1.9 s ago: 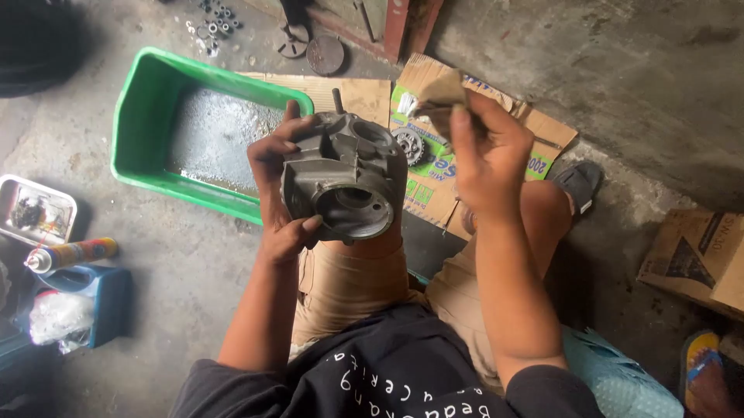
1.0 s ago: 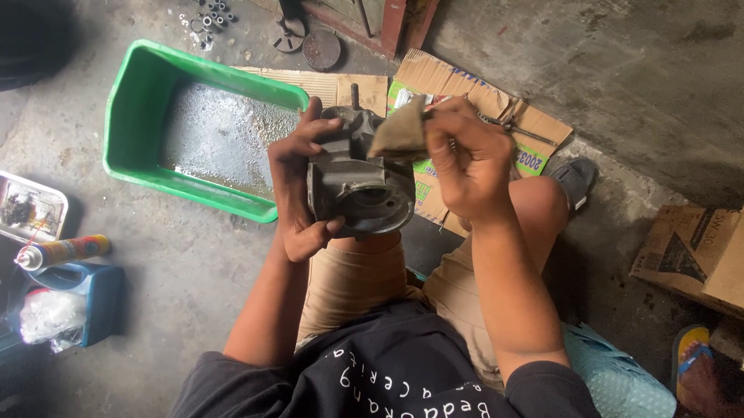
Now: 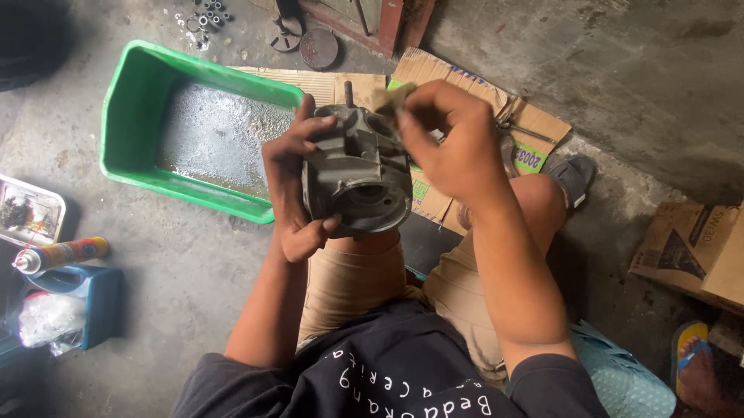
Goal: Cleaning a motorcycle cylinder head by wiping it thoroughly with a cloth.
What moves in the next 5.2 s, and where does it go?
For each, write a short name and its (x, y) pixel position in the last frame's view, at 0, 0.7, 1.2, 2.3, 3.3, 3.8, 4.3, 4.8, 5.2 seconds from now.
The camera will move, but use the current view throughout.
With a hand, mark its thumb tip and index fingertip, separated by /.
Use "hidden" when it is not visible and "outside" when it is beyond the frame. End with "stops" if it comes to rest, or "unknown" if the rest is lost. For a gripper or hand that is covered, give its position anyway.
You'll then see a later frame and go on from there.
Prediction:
grey metal cylinder head: (356, 172) (362, 173) (363, 171) (519, 106) (551, 90) (530, 93) (543, 120) (546, 124) (549, 114)
dirty beige cloth: (393, 100) (402, 122) (390, 124) (563, 107) (597, 101) (573, 106) (653, 90) (591, 108) (592, 105)
left hand: (344, 224)/(312, 156) (347, 220)/(319, 152) (346, 220)/(318, 145) (522, 43)/(542, 86) (554, 170)/(558, 97) (538, 147)/(538, 78) (556, 116)/(540, 72) (555, 102)/(540, 72) (557, 87)/(545, 74)
right hand: (402, 115)/(401, 112) (409, 137)/(405, 144) (401, 183)/(391, 142) (508, 156)/(562, 123) (555, 112)/(583, 107) (531, 104)/(552, 110) (681, 102)/(648, 109) (608, 125)/(583, 134) (597, 126)/(584, 132)

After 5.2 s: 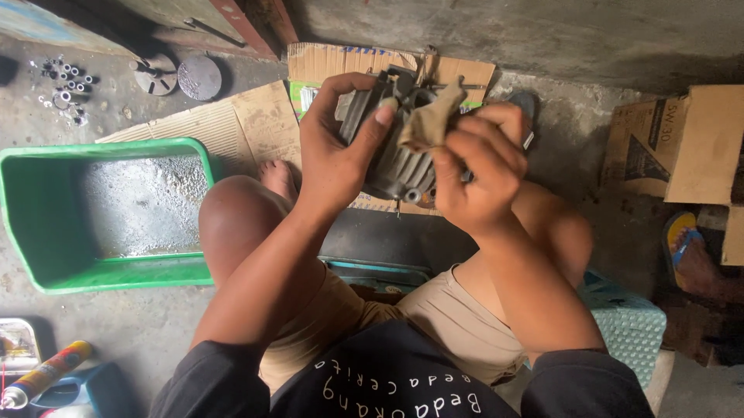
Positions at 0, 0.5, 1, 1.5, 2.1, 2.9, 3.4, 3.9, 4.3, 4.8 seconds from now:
grey metal cylinder head: (395, 137) (375, 121) (374, 120) (386, 125) (377, 121) (379, 121) (382, 122) (378, 118) (369, 110) (371, 113)
dirty beige cloth: (431, 118) (396, 125) (396, 126) (435, 100) (402, 112) (399, 100) (398, 92) (399, 106) (398, 101) (399, 111)
left hand: (388, 108)/(376, 90) (364, 90)/(352, 79) (362, 94)/(352, 84) (363, 91)/(352, 81) (363, 93)/(354, 79) (366, 90)/(353, 80) (364, 92)/(354, 79) (355, 90)/(347, 77) (349, 83)/(334, 69) (346, 86)/(336, 71)
right hand: (437, 149)/(441, 144) (411, 137)/(414, 127) (400, 140)/(403, 141) (450, 116)/(448, 112) (398, 140)/(403, 137) (403, 113)/(403, 112) (407, 106)/(406, 102) (398, 126)/(401, 126) (396, 136)/(393, 114) (412, 135)/(409, 133)

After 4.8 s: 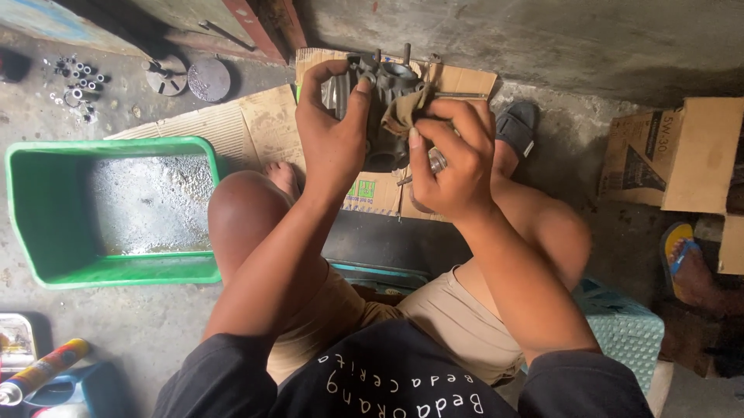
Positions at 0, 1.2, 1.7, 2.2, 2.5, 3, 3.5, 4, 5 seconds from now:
grey metal cylinder head: (380, 111) (380, 107) (369, 101) (369, 102) (369, 104) (366, 106) (373, 116) (374, 120) (380, 131)
dirty beige cloth: (407, 109) (469, 89) (407, 100) (394, 105) (400, 106) (393, 95) (391, 91) (391, 97) (395, 102)
left hand: (357, 85)/(348, 71) (347, 80)/(338, 66) (338, 75)/(327, 61) (343, 77)/(333, 66) (342, 74)/(330, 63) (339, 78)/(337, 68) (340, 80)/(356, 85) (347, 88)/(359, 80) (353, 91)/(365, 90)
right hand: (419, 132)/(416, 131) (487, 100)/(478, 103) (403, 143)/(409, 149) (382, 159)/(379, 145) (401, 137)/(405, 139) (375, 147)/(374, 117) (378, 146)/(377, 117) (382, 139)/(383, 101) (390, 129)/(393, 128)

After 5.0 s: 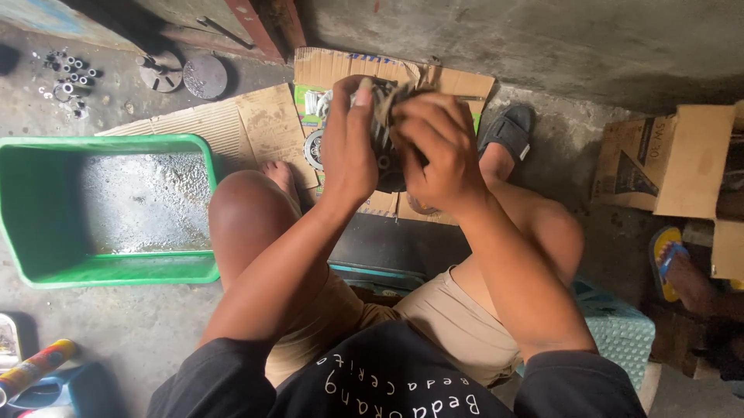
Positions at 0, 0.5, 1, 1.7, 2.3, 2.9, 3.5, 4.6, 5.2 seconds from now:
grey metal cylinder head: (385, 132) (388, 126) (388, 131) (381, 116) (378, 117) (377, 107) (375, 108) (436, 127) (445, 147)
dirty beige cloth: (401, 104) (398, 108) (391, 115) (415, 101) (417, 113) (437, 112) (432, 103) (471, 117) (475, 139)
left hand: (360, 92)/(370, 92) (379, 95)/(374, 82) (367, 89)/(373, 91) (351, 75)/(359, 87) (355, 77)/(350, 71) (339, 66)/(329, 59) (340, 65)/(332, 65) (446, 177)/(430, 60) (451, 170)/(447, 87)
right hand: (396, 131)/(398, 130) (380, 156)/(393, 167) (404, 131)/(397, 121) (388, 147)/(391, 150) (414, 119)/(408, 80) (448, 108)/(434, 123) (374, 140)/(418, 95) (425, 137)/(463, 110) (439, 165)/(464, 115)

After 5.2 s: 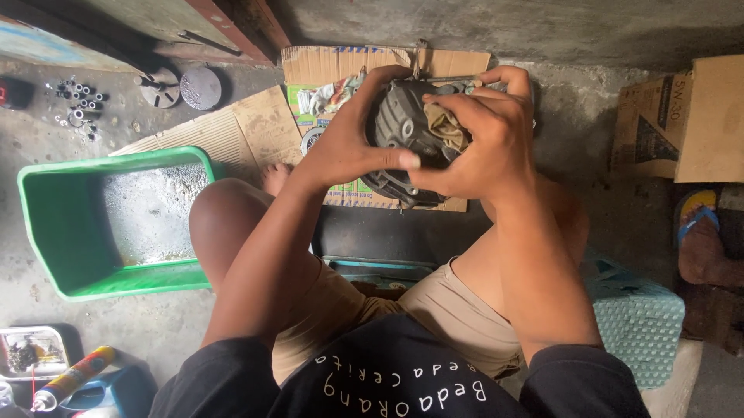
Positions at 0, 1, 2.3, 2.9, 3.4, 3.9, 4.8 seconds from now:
grey metal cylinder head: (413, 137) (394, 96) (370, 103) (373, 99) (379, 105) (413, 120) (394, 114)
dirty beige cloth: (445, 125) (462, 80) (430, 103) (429, 84) (442, 93) (477, 90) (470, 88)
left hand: (416, 160)/(409, 74) (396, 104)/(357, 59) (376, 111)/(328, 62) (379, 104)/(332, 64) (368, 104)/(347, 68) (401, 134)/(368, 103) (388, 133)/(362, 77)
right hand: (411, 156)/(431, 102) (403, 80)/(427, 77) (428, 107)/(428, 55) (432, 88)/(431, 58) (457, 74)/(468, 132) (495, 66)/(463, 90) (495, 67)/(462, 60)

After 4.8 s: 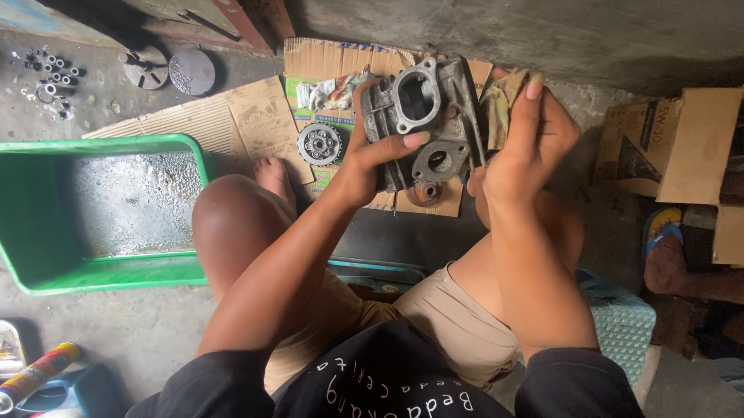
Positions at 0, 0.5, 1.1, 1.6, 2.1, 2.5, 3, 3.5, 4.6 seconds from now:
grey metal cylinder head: (421, 122) (428, 115) (387, 92) (386, 91) (387, 93) (378, 86) (375, 90) (366, 85) (390, 92)
dirty beige cloth: (505, 104) (512, 95) (425, 116) (410, 115) (458, 84) (433, 88) (418, 100) (417, 100) (551, 83)
left hand: (416, 141)/(388, 81) (394, 129)/(419, 118) (360, 108)/(346, 77) (377, 120)/(341, 78) (378, 119)/(341, 79) (372, 114)/(336, 75) (372, 113)/(335, 77) (361, 110)/(325, 76) (375, 128)/(339, 61)
right hand: (535, 87)/(497, 75) (549, 96)/(525, 74) (392, 149)/(399, 152) (418, 123)/(419, 125) (466, 92)/(467, 93) (420, 122)/(426, 121) (405, 133)/(411, 99) (416, 125)/(407, 104) (559, 97)/(558, 77)

